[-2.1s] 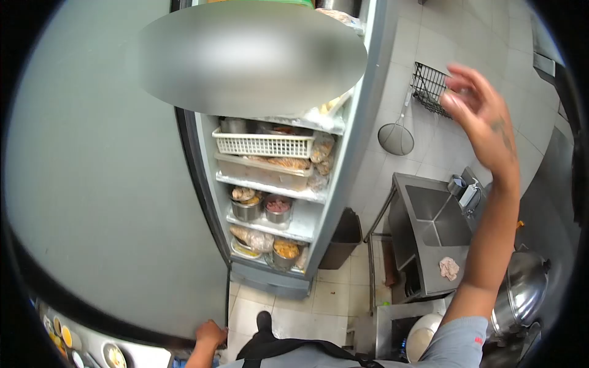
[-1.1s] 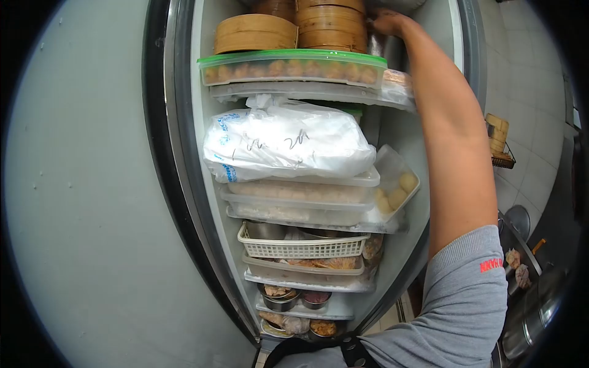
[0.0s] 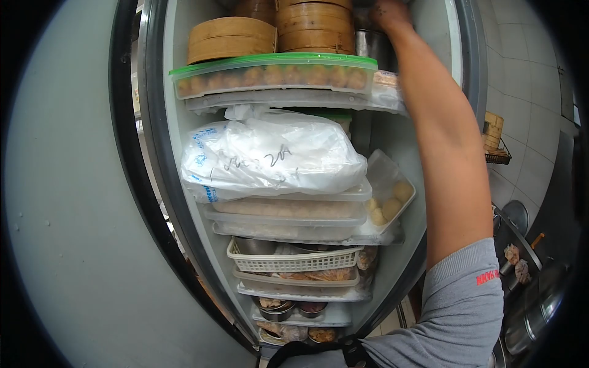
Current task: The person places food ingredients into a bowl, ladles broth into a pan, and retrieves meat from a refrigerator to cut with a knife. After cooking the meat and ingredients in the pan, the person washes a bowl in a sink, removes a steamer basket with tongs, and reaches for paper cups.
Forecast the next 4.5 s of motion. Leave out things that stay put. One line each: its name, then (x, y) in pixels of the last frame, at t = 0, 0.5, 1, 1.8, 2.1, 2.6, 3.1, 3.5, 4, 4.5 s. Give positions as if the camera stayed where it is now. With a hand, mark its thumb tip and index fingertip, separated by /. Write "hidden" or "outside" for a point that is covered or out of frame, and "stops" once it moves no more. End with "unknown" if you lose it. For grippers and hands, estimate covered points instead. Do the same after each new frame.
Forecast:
gray refrigerator door: (78, 221) (82, 210) (103, 356) hidden hidden (275, 324) (240, 292) stops
small clear plastic bag of meat: hidden (384, 21) (400, 310) hidden hidden outside outside (150, 338) (114, 300) (107, 288)
left hand: (259, 365)/outside outside outside unknown
right hand: (364, 9)/(379, 5) outside (451, 291)/(453, 279) unknown

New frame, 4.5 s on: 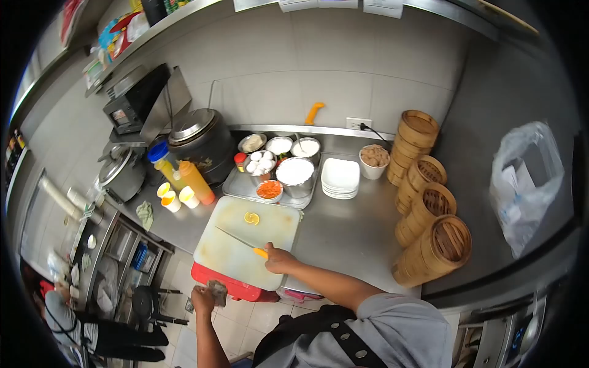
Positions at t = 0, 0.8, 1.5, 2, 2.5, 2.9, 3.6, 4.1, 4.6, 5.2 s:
small clear plastic bag of meat: (217, 293) (242, 244) (240, 247) (237, 246) (231, 242) (246, 243) (343, 332) outside hidden hidden
knife with orange handle: (247, 244) (244, 253) (239, 258) (257, 233) (262, 236) (262, 236) (262, 236) hidden hidden hidden
cut-off plastic bag knot: hidden hidden hidden (243, 267) (268, 263) (331, 363) hidden hidden hidden hidden
left hand: (208, 290)/(205, 292) (235, 266)/(235, 266) (233, 270)/(233, 268) (241, 271)/(242, 269) (244, 253)/(237, 239) (245, 252)/(247, 236) (345, 336)/(349, 327) outside unknown
right hand: (271, 261)/(269, 247) (257, 269)/(265, 268) (251, 268)/(256, 267) (267, 241)/(268, 235) (268, 253)/(267, 256) (338, 361)/(336, 360) (352, 326)/(360, 319) outside unknown

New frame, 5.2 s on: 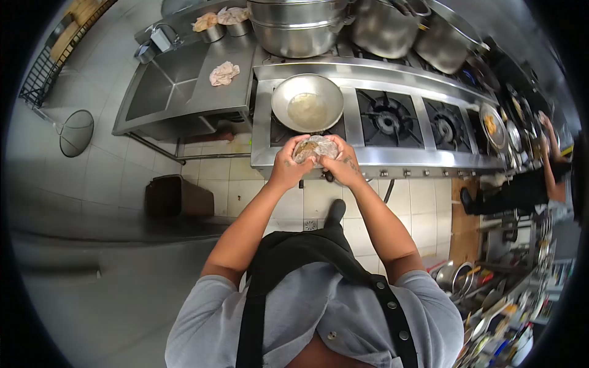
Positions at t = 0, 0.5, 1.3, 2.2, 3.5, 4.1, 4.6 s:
small clear plastic bag of meat: (316, 149) (325, 97) (330, 105) (323, 102) (307, 96) (306, 89) (316, 74)
left hand: (314, 159)/(307, 138) (323, 99)/(316, 101) (332, 100)/(319, 108) (319, 103)/(307, 105) (298, 95)/(300, 95) (299, 87)/(299, 83) (270, 239)/(268, 237)
right hand: (320, 158)/(321, 143) (334, 98)/(331, 93) (330, 103)/(332, 102) (329, 97)/(329, 96) (314, 90)/(315, 92) (310, 86)/(306, 81) (322, 75)/(324, 69)

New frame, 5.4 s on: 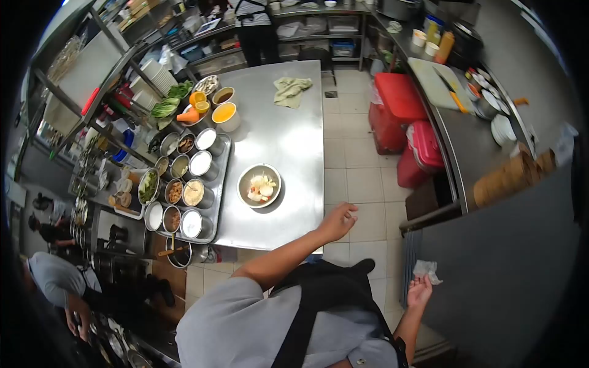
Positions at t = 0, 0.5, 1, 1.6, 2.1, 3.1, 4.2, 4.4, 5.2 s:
small clear plastic bag of meat: (426, 271) (424, 194) hidden hidden hidden hidden hidden hidden hidden
shallow metal bowl: (260, 186) (260, 186) (260, 186) (264, 175) (392, 288) outside outside outside hidden
chopped vegetable pieces: (260, 188) (260, 188) (260, 188) (269, 188) (338, 205) outside outside stops
left hand: (354, 219)/(355, 209) (329, 189)/(325, 176) (316, 187)/(308, 184) (261, 198)/(255, 201) (316, 197)/(322, 190) (333, 323)/(335, 318) outside outside (377, 364)/(378, 363)
right hand: (428, 276)/(426, 273) (424, 198)/(424, 199) (403, 189)/(402, 190) (358, 203)/(357, 202) (336, 234)/(339, 231) outside outside outside unknown

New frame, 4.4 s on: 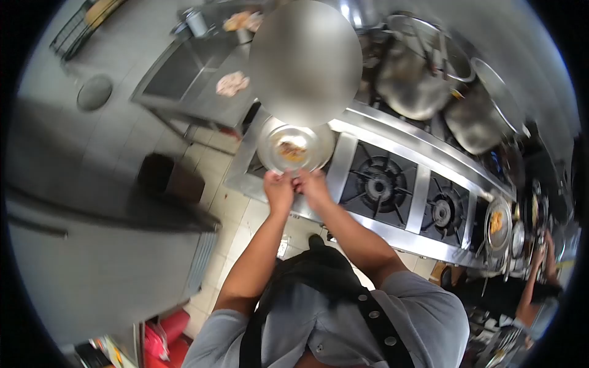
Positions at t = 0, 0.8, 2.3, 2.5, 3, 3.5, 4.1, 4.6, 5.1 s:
shallow metal bowl: (292, 149) (242, 198) (297, 129) (298, 137) (280, 147) (282, 141) (278, 143) (278, 129) (281, 115)
long metal ladle: (423, 48) (434, 37) (452, 107) (383, 163) (320, 195) (317, 186) (314, 188) (327, 184) (330, 188)
left hand: (289, 170)/(286, 173) (224, 218)/(223, 220) (272, 128)/(269, 128) (275, 132)/(271, 132) (262, 147)/(258, 148) (266, 146)/(262, 146) (261, 147)/(259, 148) (265, 130)/(263, 129) (267, 124)/(263, 125)
right hand: (300, 167)/(297, 171) (433, 47)/(436, 49) (502, 155)/(472, 143) (435, 216)/(407, 205) (336, 253)/(332, 238) (337, 242)/(340, 224) (346, 243)/(347, 224) (351, 242)/(356, 220) (353, 248)/(358, 227)

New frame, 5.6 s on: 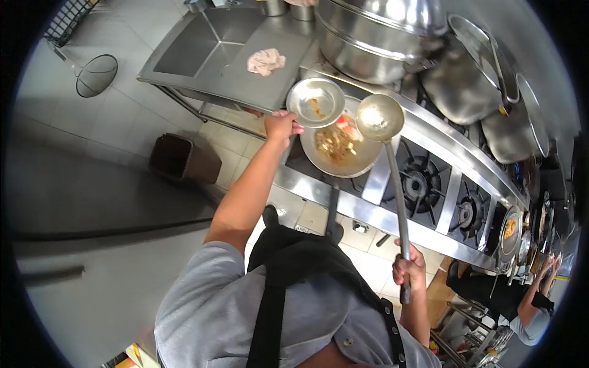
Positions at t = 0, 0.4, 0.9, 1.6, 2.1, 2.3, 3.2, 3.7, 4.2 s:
shallow metal bowl: (316, 102) (232, 70) (190, 60) (202, 42) (223, 22) (222, 17) (213, 11) (211, 18) (213, 22)
long metal ladle: (397, 184) (300, 121) (253, 40) (217, 23) outside outside hidden hidden hidden
left hand: (296, 113)/(293, 114) (216, 85)/(215, 86) (178, 72)/(176, 75) (195, 45)/(194, 48) (214, 27)/(213, 26) (215, 19)/(216, 20) (210, 20)/(208, 20) (208, 25)/(209, 27) (204, 23)/(206, 24)
right hand: (400, 263)/(397, 243) (312, 227)/(306, 201) (255, 99)/(258, 85) (212, 43)/(220, 36) (239, 3)/outside outside (497, 66)/(503, 62) (214, 17)/(214, 15) (210, 30)/(211, 28)

